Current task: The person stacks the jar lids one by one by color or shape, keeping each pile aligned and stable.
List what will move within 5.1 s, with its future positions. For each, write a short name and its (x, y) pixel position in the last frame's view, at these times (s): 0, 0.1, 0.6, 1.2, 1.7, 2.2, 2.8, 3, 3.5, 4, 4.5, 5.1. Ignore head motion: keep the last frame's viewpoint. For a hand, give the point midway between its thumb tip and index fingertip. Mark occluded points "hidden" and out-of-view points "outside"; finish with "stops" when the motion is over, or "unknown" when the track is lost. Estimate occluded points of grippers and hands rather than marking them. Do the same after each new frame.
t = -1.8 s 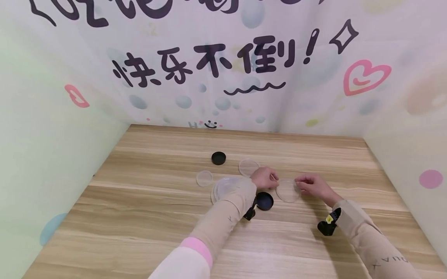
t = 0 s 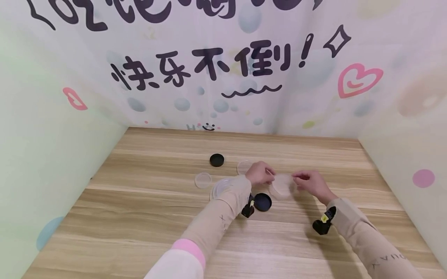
large clear plastic lid: (282, 186) (282, 184) (270, 177) (247, 175) (233, 181) (229, 188) (229, 190) stops
left hand: (273, 177) (272, 176) (261, 169) (238, 168) (226, 173) (221, 180) (222, 182) (221, 183) (221, 182) (223, 178) (228, 169) (236, 166)
right hand: (292, 178) (291, 176) (278, 169) (256, 168) (244, 173) (239, 180) (239, 183) (238, 183) (238, 183) (243, 181) (254, 172) (256, 166)

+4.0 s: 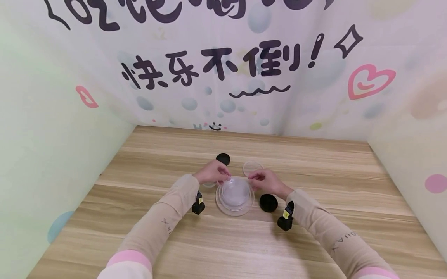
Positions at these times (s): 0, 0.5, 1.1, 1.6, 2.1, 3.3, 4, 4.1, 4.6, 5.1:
medium clear plastic lid: (251, 167) (251, 167) (252, 169) (253, 169) (253, 169) (250, 168) (250, 163) (249, 163) (243, 163) (243, 170)
left hand: (229, 178) (235, 169) (242, 166) (244, 168) (245, 169) (243, 166) (241, 161) (240, 161) (234, 159) (233, 166)
right hand: (249, 181) (261, 173) (263, 166) (261, 166) (261, 166) (260, 165) (260, 160) (259, 159) (253, 160) (253, 166)

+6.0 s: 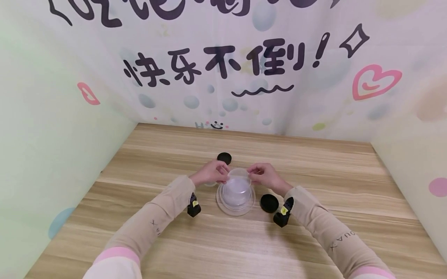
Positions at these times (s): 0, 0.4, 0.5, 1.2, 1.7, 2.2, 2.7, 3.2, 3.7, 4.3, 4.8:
medium clear plastic lid: (238, 180) (236, 184) (236, 185) (237, 188) stops
left hand: (228, 176) (227, 179) (227, 180) (228, 182) (228, 181) (223, 176) (215, 170) (206, 165) (202, 168) (204, 172) (198, 172)
right hand: (247, 174) (245, 178) (245, 179) (244, 181) (245, 182) (247, 180) (244, 170) (224, 162) (213, 160) (211, 167) (206, 170)

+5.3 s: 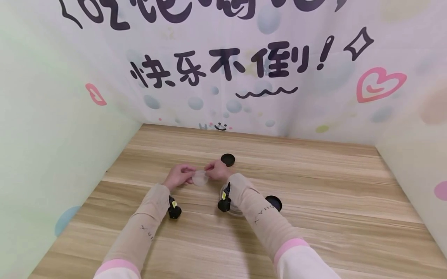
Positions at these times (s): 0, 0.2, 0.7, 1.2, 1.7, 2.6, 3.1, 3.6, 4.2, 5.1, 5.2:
small clear plastic lid: (200, 178) (198, 177) (197, 177) (198, 176) (200, 169) (226, 160) (239, 168) (239, 180) (240, 185) stops
left hand: (195, 172) (193, 172) (191, 172) (193, 171) (194, 165) (219, 156) (232, 165) (234, 174) (235, 179) stops
right hand: (205, 172) (203, 172) (202, 173) (204, 172) (206, 163) (229, 154) (242, 161) (244, 173) (244, 178) stops

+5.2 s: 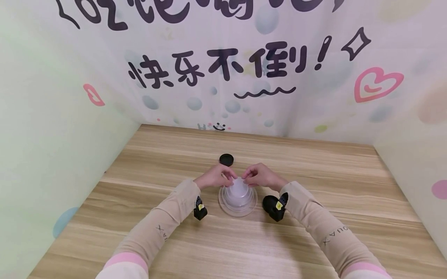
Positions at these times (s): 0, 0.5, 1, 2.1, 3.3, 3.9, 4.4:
small black lid: (226, 160) (226, 160) (226, 160) (227, 159) (230, 168) stops
left hand: (234, 181) (233, 179) (226, 171) (220, 162) (224, 168) (224, 169) (227, 166)
right hand: (243, 180) (243, 179) (241, 168) (234, 160) (237, 167) (235, 166) (238, 163)

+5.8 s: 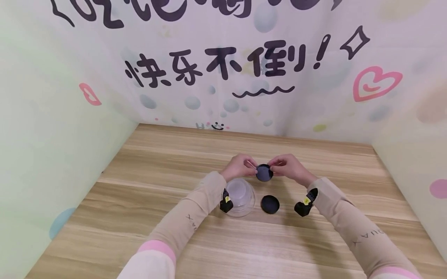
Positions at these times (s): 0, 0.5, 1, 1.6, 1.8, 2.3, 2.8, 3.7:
small black lid: (264, 173) (271, 186) (272, 196) (271, 200) (272, 201) (271, 202) (272, 201) hidden
left hand: (257, 170) (264, 181) (266, 191) (265, 194) stops
right hand: (268, 167) (276, 179) (278, 191) (277, 195) stops

